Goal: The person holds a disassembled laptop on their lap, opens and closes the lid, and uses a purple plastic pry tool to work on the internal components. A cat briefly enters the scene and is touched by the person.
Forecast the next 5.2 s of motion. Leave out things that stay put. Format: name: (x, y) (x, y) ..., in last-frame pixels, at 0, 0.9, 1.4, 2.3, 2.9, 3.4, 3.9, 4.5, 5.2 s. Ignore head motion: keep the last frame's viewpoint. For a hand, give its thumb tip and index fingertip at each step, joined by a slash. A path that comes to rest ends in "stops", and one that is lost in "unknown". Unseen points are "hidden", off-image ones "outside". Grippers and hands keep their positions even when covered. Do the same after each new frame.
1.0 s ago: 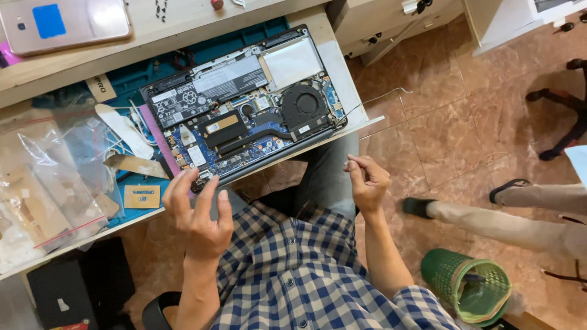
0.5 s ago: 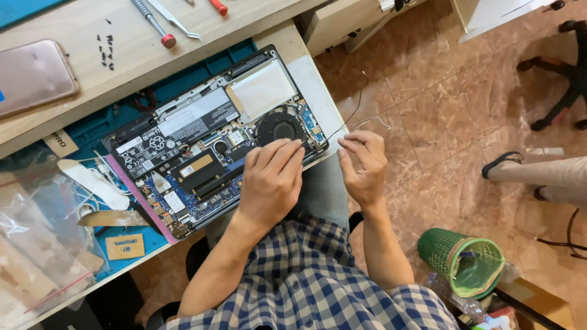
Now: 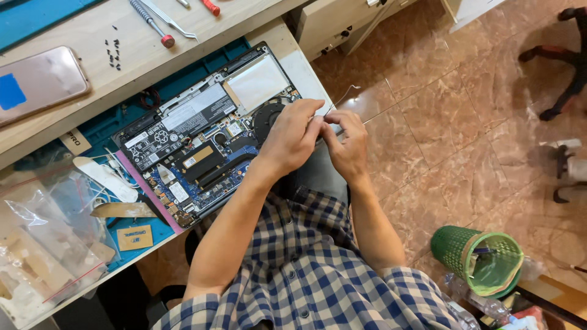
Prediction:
thin black antenna wire: (338, 102) (274, 104) (285, 123) hidden hidden hidden (354, 136) (282, 135) (264, 156)
thin white antenna wire: (354, 118) (355, 136) (360, 168) (339, 160) (333, 138) (271, 124) (272, 130) (314, 128) (338, 131)
left hand: (317, 116)/(325, 103) (297, 116)/(304, 115) (280, 121)/(287, 122) (328, 138)/(334, 132) (340, 145)/(336, 146) (289, 116)/(287, 119) (294, 123)/(294, 126) (315, 129)/(315, 124) (304, 151)/(303, 143)
right hand: (321, 122)/(323, 120) (313, 132)/(318, 119) (318, 142)/(323, 132) (315, 130)/(320, 135) (313, 134)/(317, 129) (326, 132)/(323, 128) (325, 128)/(323, 122) (325, 135)/(313, 123) (316, 124)/(317, 110)

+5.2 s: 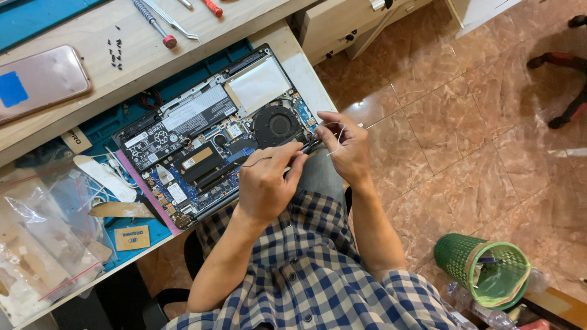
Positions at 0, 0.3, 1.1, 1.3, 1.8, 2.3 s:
thin black antenna wire: (266, 159) (273, 158) (320, 115) (314, 136) (346, 144) (326, 145)
thin white antenna wire: (340, 135) (315, 108) (287, 121) (295, 138) (280, 157) (276, 158)
left hand: (305, 154)/(304, 146) (313, 158)/(310, 136) (293, 148)/(236, 137) (292, 149)/(242, 138) (309, 131)/(308, 131) (299, 131)/(297, 123)
right hand: (319, 127)/(320, 113) (309, 128)/(312, 112) (321, 136)/(317, 127) (323, 136)/(321, 128) (326, 139)/(325, 131) (319, 143)/(318, 138)

